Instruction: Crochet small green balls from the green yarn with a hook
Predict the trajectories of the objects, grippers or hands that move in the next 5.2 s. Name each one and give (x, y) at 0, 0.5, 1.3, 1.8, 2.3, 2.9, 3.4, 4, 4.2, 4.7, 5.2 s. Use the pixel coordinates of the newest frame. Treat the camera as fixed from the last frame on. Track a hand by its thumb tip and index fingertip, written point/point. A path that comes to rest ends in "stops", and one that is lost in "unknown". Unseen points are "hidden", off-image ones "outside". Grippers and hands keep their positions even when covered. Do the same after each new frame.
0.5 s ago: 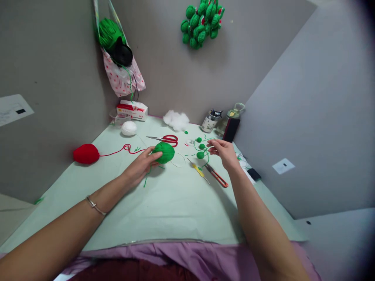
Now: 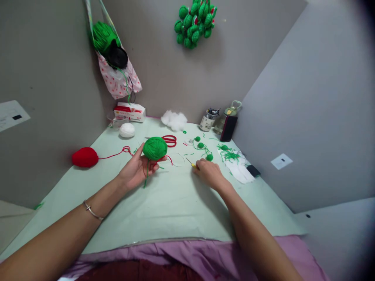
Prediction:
green yarn ball: (155, 148) (163, 157) (175, 150) (176, 152) (190, 135) (152, 123) (151, 116) stops
yellow-handled crochet hook: (195, 166) (190, 156) hidden hidden hidden (170, 135) (196, 173) (233, 184) (226, 190) (224, 200) (203, 205)
left hand: (149, 143)/(162, 153) (156, 150)/(171, 163) unknown
right hand: (196, 169)/(197, 171) (180, 157)/(180, 153) (180, 141)/(178, 153) (184, 144)/(178, 155) (198, 124)/(189, 137) (159, 134)/(159, 138) (179, 169)/(174, 173) (222, 181)/(218, 189) (210, 180)/(205, 191) (205, 189)/(200, 187) (185, 209)/(184, 209)

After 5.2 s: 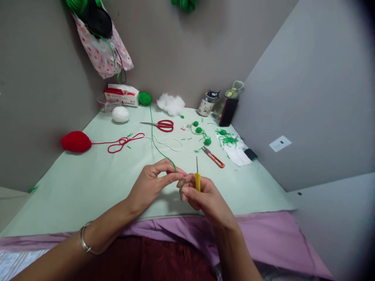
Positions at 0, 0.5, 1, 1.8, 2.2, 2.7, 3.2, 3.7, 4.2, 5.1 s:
yellow-handled crochet hook: (198, 183) (201, 175) (199, 179) (201, 179) (200, 178) (197, 174) (226, 183) (210, 183) (214, 183) (200, 210)
small green crochet piece: hidden hidden hidden (181, 179) (181, 180) (177, 177) (172, 171) (175, 171) (175, 171) (179, 174)
left hand: (183, 173)/(185, 180) (176, 165)/(175, 170) (182, 168)/(182, 173) (181, 180)/(180, 182) (183, 181)/(180, 185) (179, 176)/(176, 183) (174, 168)/(170, 175) (176, 170)/(173, 175) (176, 169)/(173, 174) (180, 176)/(177, 183)
right hand: (180, 188)/(179, 188) (186, 176)/(187, 177) (178, 183)/(179, 185) (181, 175)/(183, 179) (182, 175)/(183, 179) (198, 170)/(190, 162) (210, 184)/(211, 172) (205, 178)/(196, 171) (201, 178)/(198, 174) (191, 192)/(184, 183)

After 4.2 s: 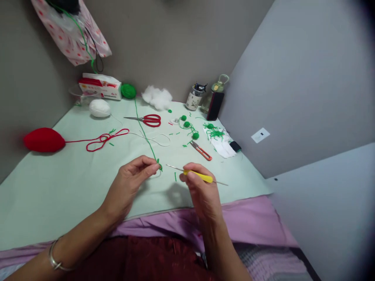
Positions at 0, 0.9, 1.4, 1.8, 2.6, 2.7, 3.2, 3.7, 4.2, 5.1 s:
yellow-handled crochet hook: (199, 176) (185, 204) (205, 173) (199, 173) (203, 179) (207, 178) (208, 186) (197, 203) (191, 207) (193, 216)
small green crochet piece: (159, 166) (164, 170) (169, 176) (169, 175) (174, 188) (176, 182) (174, 173) hidden hidden (168, 175)
left hand: (160, 165)/(158, 170) (165, 172)/(161, 178) (167, 175)/(164, 185) (170, 176)/(171, 184) (120, 114)/(138, 172) (150, 138)/(165, 182) (176, 171)/(179, 157) (179, 171)/(182, 159) (177, 174)/(175, 153) (172, 173)/(171, 152)
right hand: (186, 171)/(183, 168) (176, 186)/(168, 178) (192, 168)/(182, 174) (185, 170)/(178, 172) (189, 179)/(181, 182) (194, 175)/(185, 176) (185, 178)/(178, 174) (180, 182)/(175, 172) (177, 180)/(171, 171) (176, 189)/(163, 180)

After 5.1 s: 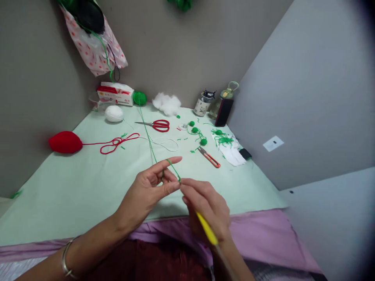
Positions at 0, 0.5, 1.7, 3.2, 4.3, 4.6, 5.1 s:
yellow-handled crochet hook: (206, 226) (218, 188) (193, 222) (192, 223) (223, 185) (217, 220) (221, 192)
small green crochet piece: (179, 182) (184, 181) (183, 183) (183, 182) (187, 184) (184, 184) (187, 185)
left hand: (183, 180)/(181, 158) (186, 183)/(188, 168) (185, 182)/(185, 165) (185, 181)/(184, 161) (188, 183)/(190, 170) (185, 181)/(184, 163) (190, 186)/(191, 171)
right hand: (187, 197)/(175, 187) (197, 181)/(190, 180) (186, 197)/(175, 189) (186, 197)/(174, 190) (202, 181)/(195, 179) (193, 194)/(182, 187) (197, 186)/(188, 182)

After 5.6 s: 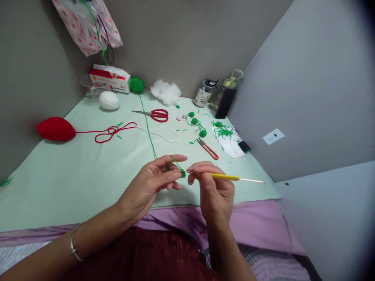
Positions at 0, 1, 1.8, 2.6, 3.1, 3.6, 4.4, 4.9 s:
yellow-handled crochet hook: (221, 176) (198, 207) (223, 174) (192, 214) (222, 181) (226, 176) (204, 181) (209, 177)
left hand: (185, 171)/(187, 159) (189, 172)/(192, 159) (186, 172)/(189, 161) (184, 172)/(186, 156) (185, 175)/(189, 162) (183, 172)/(186, 163) (182, 176)/(186, 160) (183, 183)/(189, 162)
right hand: (204, 171)/(195, 171) (188, 180)/(181, 171) (204, 171)/(195, 170) (184, 189)/(173, 182) (198, 176)/(189, 174) (210, 173)/(200, 172) (180, 177)/(184, 174) (188, 175)/(194, 175)

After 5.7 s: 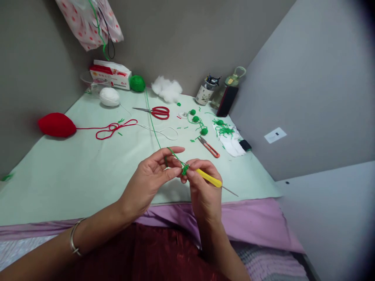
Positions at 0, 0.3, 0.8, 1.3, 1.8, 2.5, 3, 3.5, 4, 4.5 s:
yellow-handled crochet hook: (209, 178) (208, 184) (216, 179) (222, 169) (225, 197) (199, 209) (221, 184) (220, 181) (219, 176) (220, 171)
left hand: (184, 166)/(184, 151) (185, 170)/(185, 152) (182, 166)/(181, 147) (183, 169)/(181, 145) (182, 170)/(179, 144) (183, 168)/(179, 143) (181, 165)/(184, 148) (184, 168)/(187, 154) (183, 167)/(185, 148) (180, 162)/(183, 149)
right hand: (186, 170)/(191, 171) (187, 169)/(190, 172) (196, 169)/(190, 166) (206, 166)/(196, 167) (199, 184)/(188, 177) (185, 182)/(176, 173) (202, 176)/(194, 171) (196, 172)/(187, 169) (199, 169)/(191, 168) (200, 167)/(194, 165)

